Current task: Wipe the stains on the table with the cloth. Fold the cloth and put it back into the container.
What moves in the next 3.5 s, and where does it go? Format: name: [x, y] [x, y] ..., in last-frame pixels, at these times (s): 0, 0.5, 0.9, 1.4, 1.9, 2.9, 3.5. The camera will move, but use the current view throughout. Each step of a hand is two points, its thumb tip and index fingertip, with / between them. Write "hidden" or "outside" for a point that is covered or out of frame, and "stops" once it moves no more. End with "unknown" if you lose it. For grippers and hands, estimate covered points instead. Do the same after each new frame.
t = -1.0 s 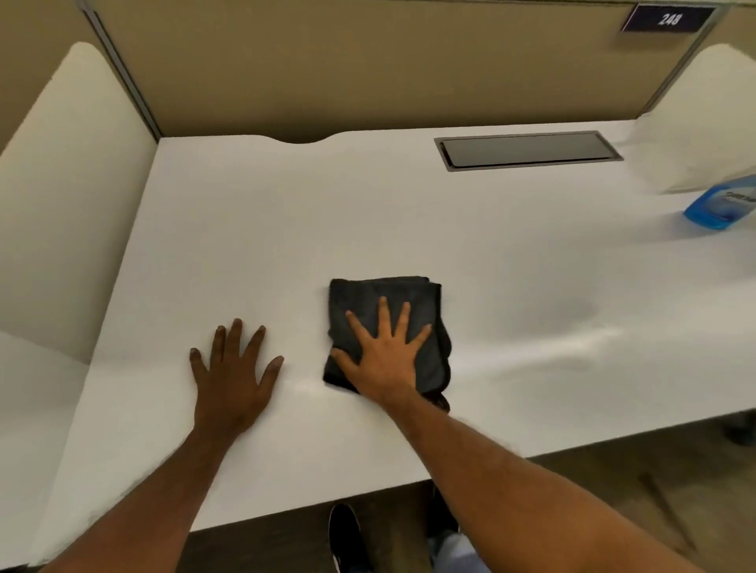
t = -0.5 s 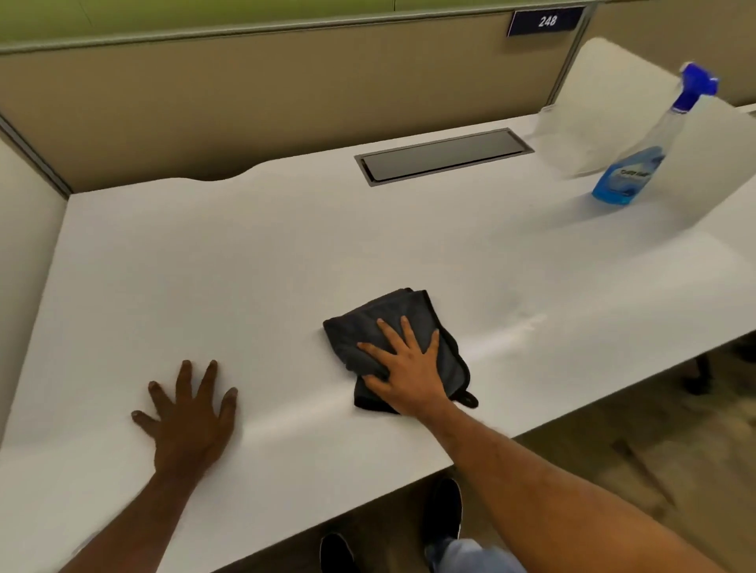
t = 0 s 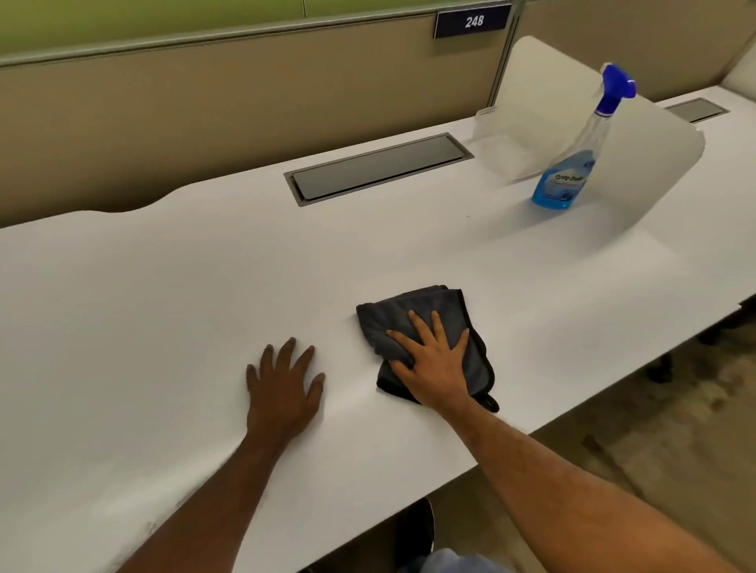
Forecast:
dark gray cloth: [425, 345] [422, 338] [428, 342] [435, 315] [437, 284] [495, 241] [509, 145]
left hand: [320, 375]/[310, 348] [396, 330]/[374, 335] [397, 330]/[372, 322] [399, 317]/[382, 294] [392, 293]/[387, 250] [454, 209]/[441, 215] [479, 110]/[453, 124]
right hand: [392, 358]/[390, 332] [445, 327]/[457, 302] [452, 324]/[473, 308] [468, 306]/[487, 288] [483, 295]/[485, 249] [526, 217]/[528, 202] [536, 128]/[541, 109]

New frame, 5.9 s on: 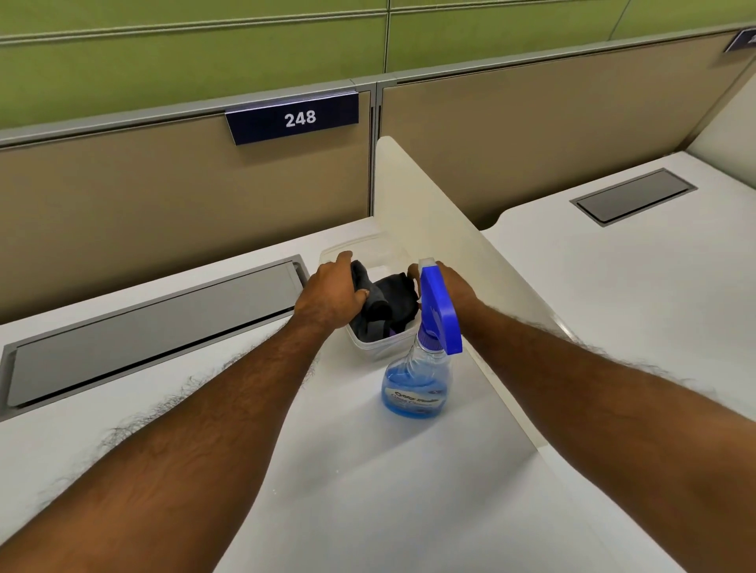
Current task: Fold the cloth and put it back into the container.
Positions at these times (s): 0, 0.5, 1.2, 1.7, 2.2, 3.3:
blue spray bottle: [423, 357] [423, 357] [423, 357] [423, 357] [425, 368] [361, 213]
left hand: [366, 292]/[348, 256] [351, 299]/[351, 276] [354, 297]/[329, 263] [309, 386]/[283, 340] [303, 403]/[276, 371] [360, 330]/[332, 303]

